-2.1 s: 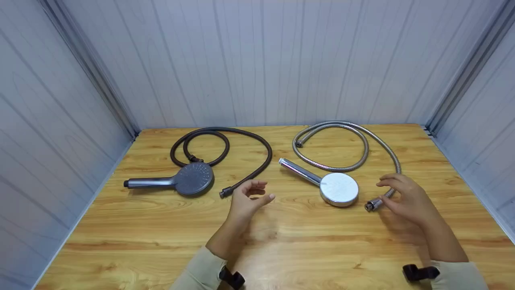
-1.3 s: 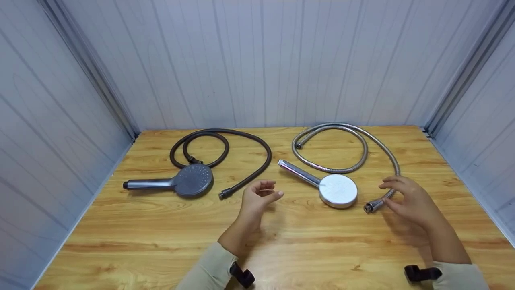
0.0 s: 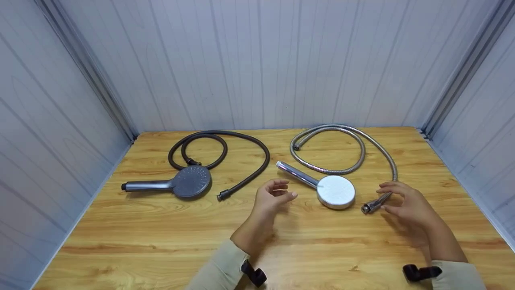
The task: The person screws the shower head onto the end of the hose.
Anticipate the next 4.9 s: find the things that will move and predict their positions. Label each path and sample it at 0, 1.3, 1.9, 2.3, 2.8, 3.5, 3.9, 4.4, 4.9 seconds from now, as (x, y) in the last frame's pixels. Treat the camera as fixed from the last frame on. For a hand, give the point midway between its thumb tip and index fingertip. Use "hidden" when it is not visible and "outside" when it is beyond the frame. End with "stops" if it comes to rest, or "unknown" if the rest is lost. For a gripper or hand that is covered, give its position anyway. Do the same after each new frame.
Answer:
left hand: (290, 188) (309, 193) (323, 195) (328, 192) (332, 198) (325, 203) (319, 203) (310, 200) (304, 193)

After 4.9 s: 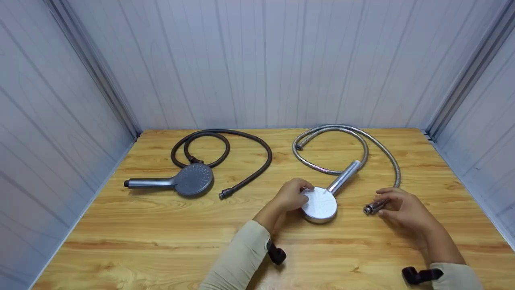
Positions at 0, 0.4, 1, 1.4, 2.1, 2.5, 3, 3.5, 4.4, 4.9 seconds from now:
chrome shower head with white face: (329, 193) (330, 193) (330, 191) (328, 192) (320, 193) (317, 195) (316, 197) (316, 197) (314, 195) (312, 195)
left hand: (306, 193) (309, 191) (333, 196) (328, 200) (321, 196) (321, 197) (323, 196) (325, 194) (321, 193) (319, 193)
right hand: (373, 206) (373, 206) (371, 207) (370, 206) (368, 207) (367, 207) (366, 206) (366, 206) (363, 199) (363, 194)

